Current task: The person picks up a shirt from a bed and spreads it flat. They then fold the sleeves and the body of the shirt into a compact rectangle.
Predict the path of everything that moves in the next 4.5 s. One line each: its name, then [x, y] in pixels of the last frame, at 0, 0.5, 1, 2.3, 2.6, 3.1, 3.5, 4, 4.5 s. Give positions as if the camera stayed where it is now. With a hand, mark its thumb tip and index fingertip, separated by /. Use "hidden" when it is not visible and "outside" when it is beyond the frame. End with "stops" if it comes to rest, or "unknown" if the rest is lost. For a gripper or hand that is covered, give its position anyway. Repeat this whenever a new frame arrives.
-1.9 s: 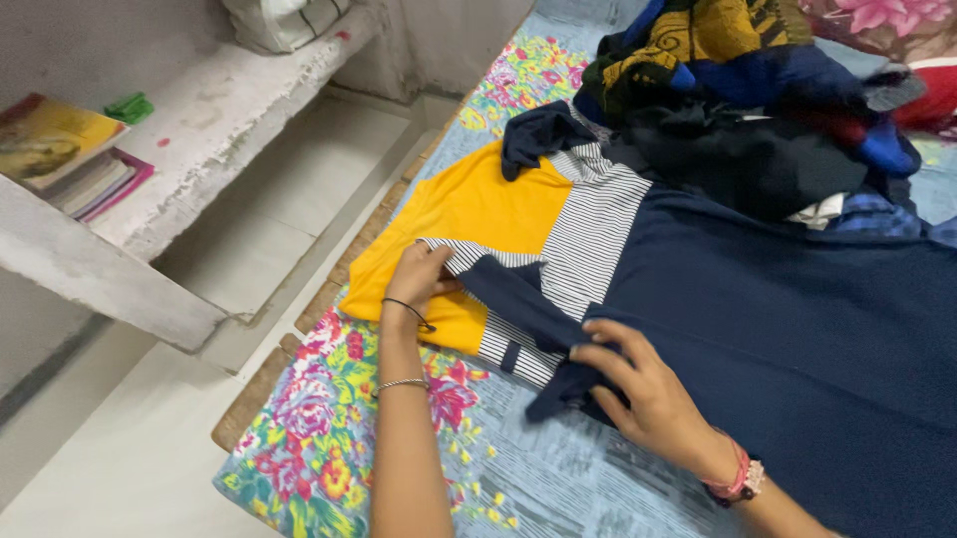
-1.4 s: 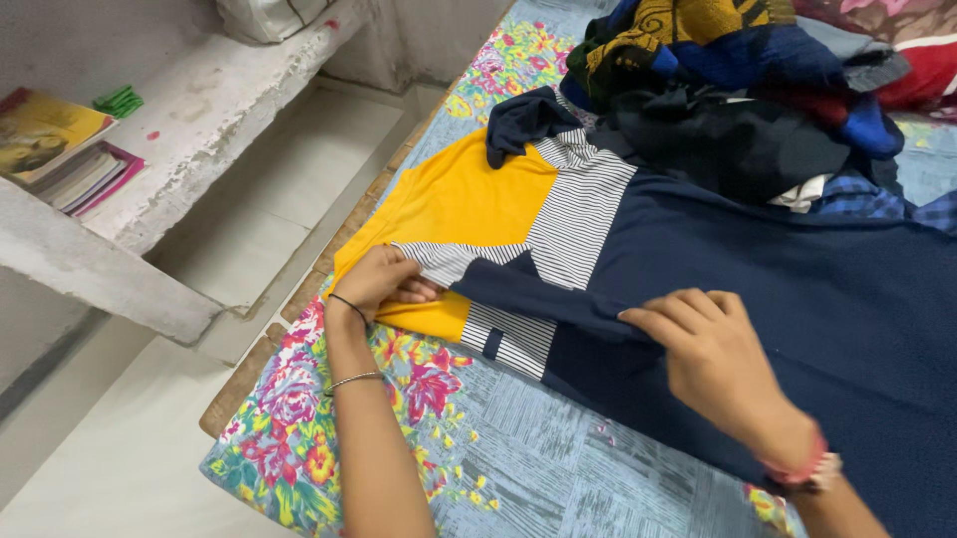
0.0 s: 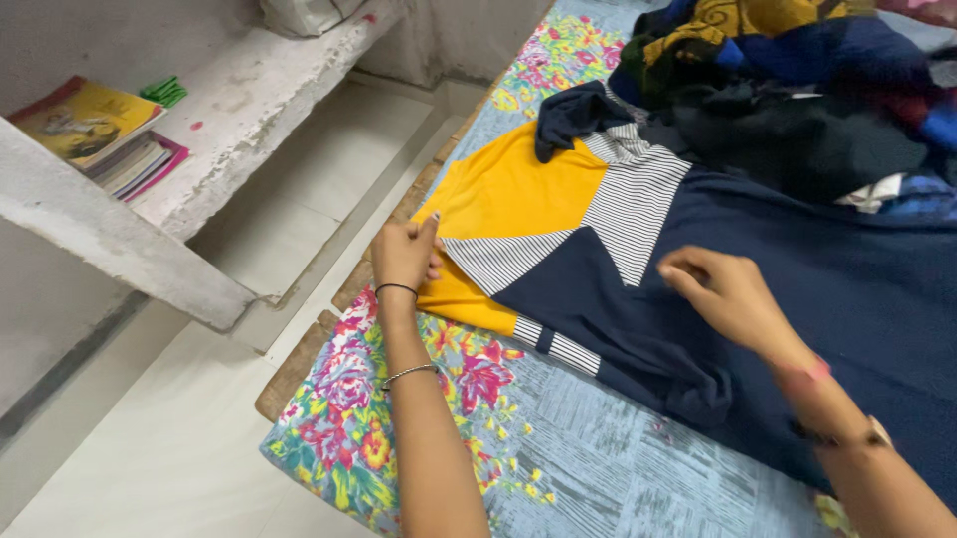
navy and yellow long-sleeve shirt with striped band: [710, 299] [739, 309] [753, 306] [750, 305] [742, 301] [728, 295] [734, 299] [749, 309] [748, 309]
left hand: [438, 214]/[441, 246] [620, 302]/[614, 274] [597, 352]/[614, 256] [754, 427]/[722, 390] [694, 304]/[689, 300] [598, 239]/[600, 233] [587, 224]/[584, 222] [690, 321]/[670, 303] [732, 389]/[724, 378]
right hand: [666, 273]/[664, 265] [728, 416]/[723, 368] [774, 398]/[791, 377] [923, 394]/[907, 377] [904, 416]/[899, 393] [918, 397]/[928, 398] outside/[956, 392] [924, 461]/[947, 433] outside

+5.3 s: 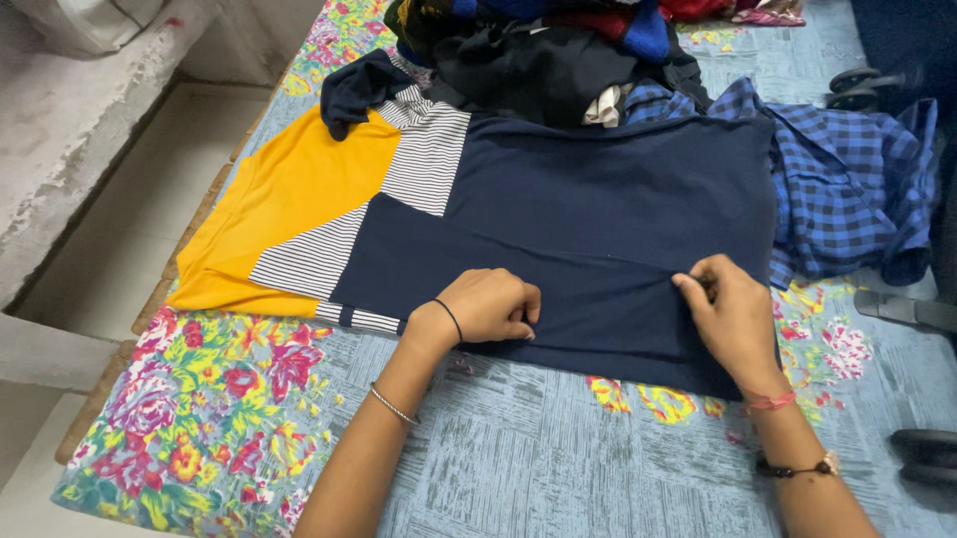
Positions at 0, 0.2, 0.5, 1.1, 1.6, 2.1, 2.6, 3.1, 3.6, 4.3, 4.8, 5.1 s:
left hand: [531, 333]/[523, 319] [557, 314]/[548, 309] [577, 315]/[582, 286] [608, 358]/[623, 302] [618, 358]/[623, 340] [682, 346]/[700, 304] [722, 369]/[709, 320] [544, 299]/[530, 251] [427, 248]/[405, 203] [424, 256]/[400, 201] [379, 244]/[349, 212] [304, 246]/[278, 254]
right hand: [675, 280]/[695, 277] [685, 276]/[704, 265] [688, 306]/[703, 277] [703, 309]/[705, 296] [701, 273]/[714, 278] [714, 275]/[723, 275] [714, 276]/[717, 276] [596, 333]/[592, 286] [607, 320]/[627, 264] [537, 323]/[532, 267] [416, 336]/[400, 279] [376, 326]/[356, 283]

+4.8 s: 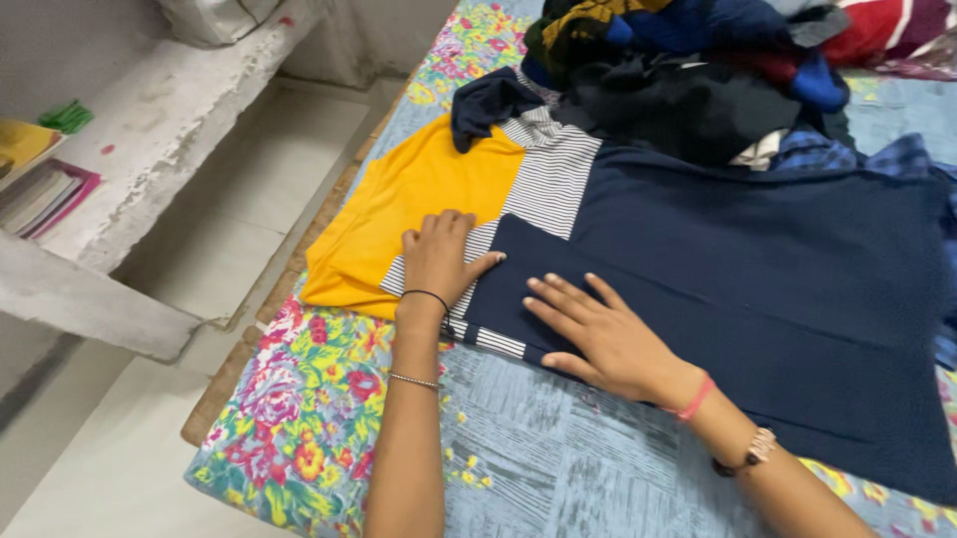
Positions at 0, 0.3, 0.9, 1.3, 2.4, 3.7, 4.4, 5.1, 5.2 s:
navy and yellow long-sleeve shirt with striped band: [628, 272] [628, 269] [608, 262] [593, 267] [590, 252] [613, 257] [621, 251] [620, 258] [615, 257]
left hand: [498, 259]/[471, 223] [423, 252]/[394, 257] [361, 220]/[348, 245] [314, 218]/[319, 241] [410, 228]/[398, 239] [398, 237]/[369, 248] [460, 230]/[441, 205] [423, 175]/[396, 149] [413, 169]/[394, 147]
right hand: [546, 362]/[532, 300] [500, 345]/[479, 297] [452, 307]/[435, 274] [385, 263]/[378, 248] [467, 259]/[456, 247] [499, 216]/[510, 213] [471, 253]/[468, 214] stops

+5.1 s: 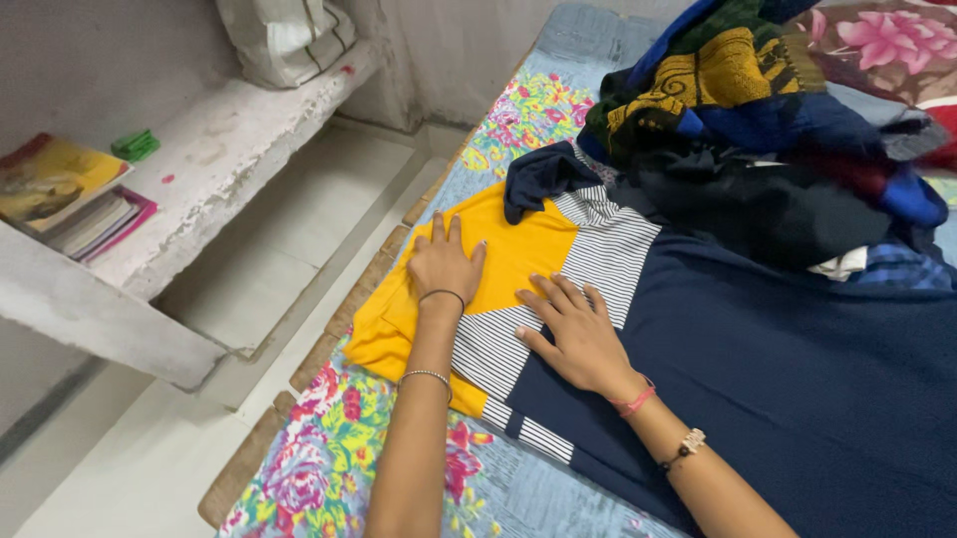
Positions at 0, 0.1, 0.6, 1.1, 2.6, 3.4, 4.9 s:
navy and yellow long-sleeve shirt with striped band: [688, 362] [682, 360] [686, 360] [670, 362] [666, 393] [675, 399] [720, 419]
left hand: [479, 243]/[454, 214] [468, 235]/[451, 210] [438, 224]/[430, 214] [475, 226]/[468, 202] [465, 229]/[447, 194] [505, 245]/[509, 221] [593, 349]/[599, 342]
right hand: [521, 332]/[523, 291] [520, 331]/[522, 290] [521, 325]/[520, 281] [516, 244]/[511, 219] [502, 343]/[489, 315] [493, 362]/[464, 312] [826, 368]/[816, 358]

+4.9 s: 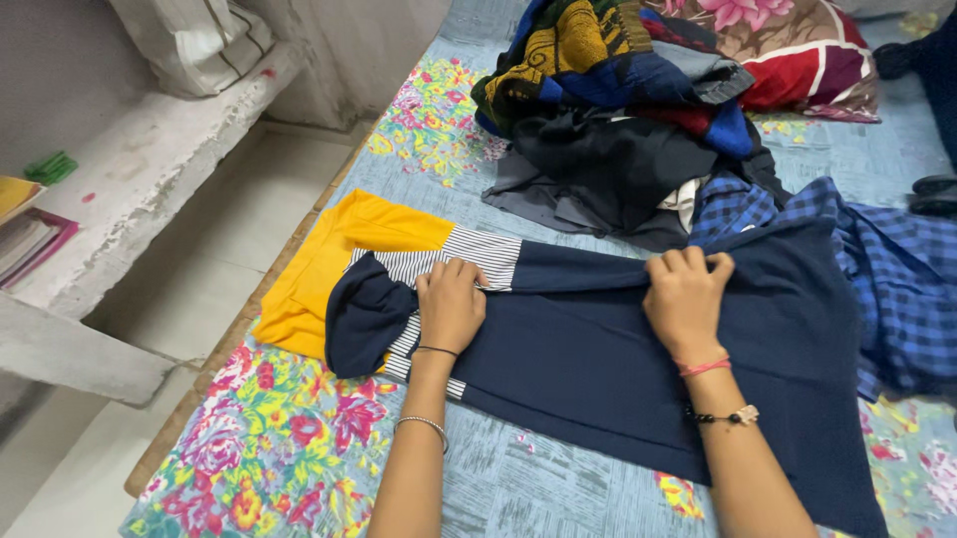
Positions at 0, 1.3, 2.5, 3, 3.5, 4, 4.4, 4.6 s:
navy and yellow long-sleeve shirt with striped band: [583, 332] [557, 343] [546, 341] [539, 337] [548, 338] [542, 338] stops
left hand: [478, 292]/[480, 284] [560, 332]/[568, 319] [733, 359]/[735, 344] [765, 374]/[771, 330] [772, 378]/[765, 326] [741, 358]/[730, 325] [710, 349]/[702, 300] [715, 354]/[702, 302]
right hand: [659, 276]/[651, 270] [790, 348]/[786, 331] [859, 314]/[861, 322] [899, 320]/[883, 321] [823, 348]/[837, 324] [766, 352]/[784, 310] [719, 363]/[728, 319] [741, 364]/[752, 321]

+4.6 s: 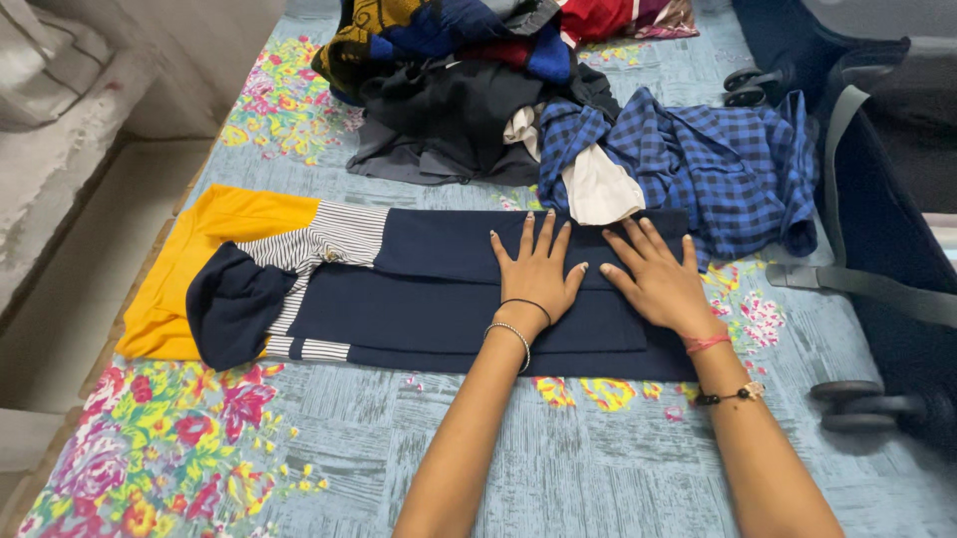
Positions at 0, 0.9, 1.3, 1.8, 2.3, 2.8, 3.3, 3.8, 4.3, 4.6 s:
left hand: [582, 268]/[565, 224] [421, 275]/[410, 242] [335, 268]/[336, 261] [339, 272]/[337, 262] [288, 253]/[266, 242] [246, 252]/[246, 261] [227, 253]/[227, 279] [231, 270]/[237, 257] [215, 250]/[219, 236] [240, 256]/[218, 225]
right hand: [604, 272]/[607, 233] [573, 287]/[571, 247] [575, 289]/[572, 252] [477, 287]/[483, 271] [365, 287]/[364, 271] [233, 342]/[223, 259] [332, 277]/[317, 257] [282, 312]/[244, 289] [330, 247]/[312, 211] [380, 226]/[368, 202]

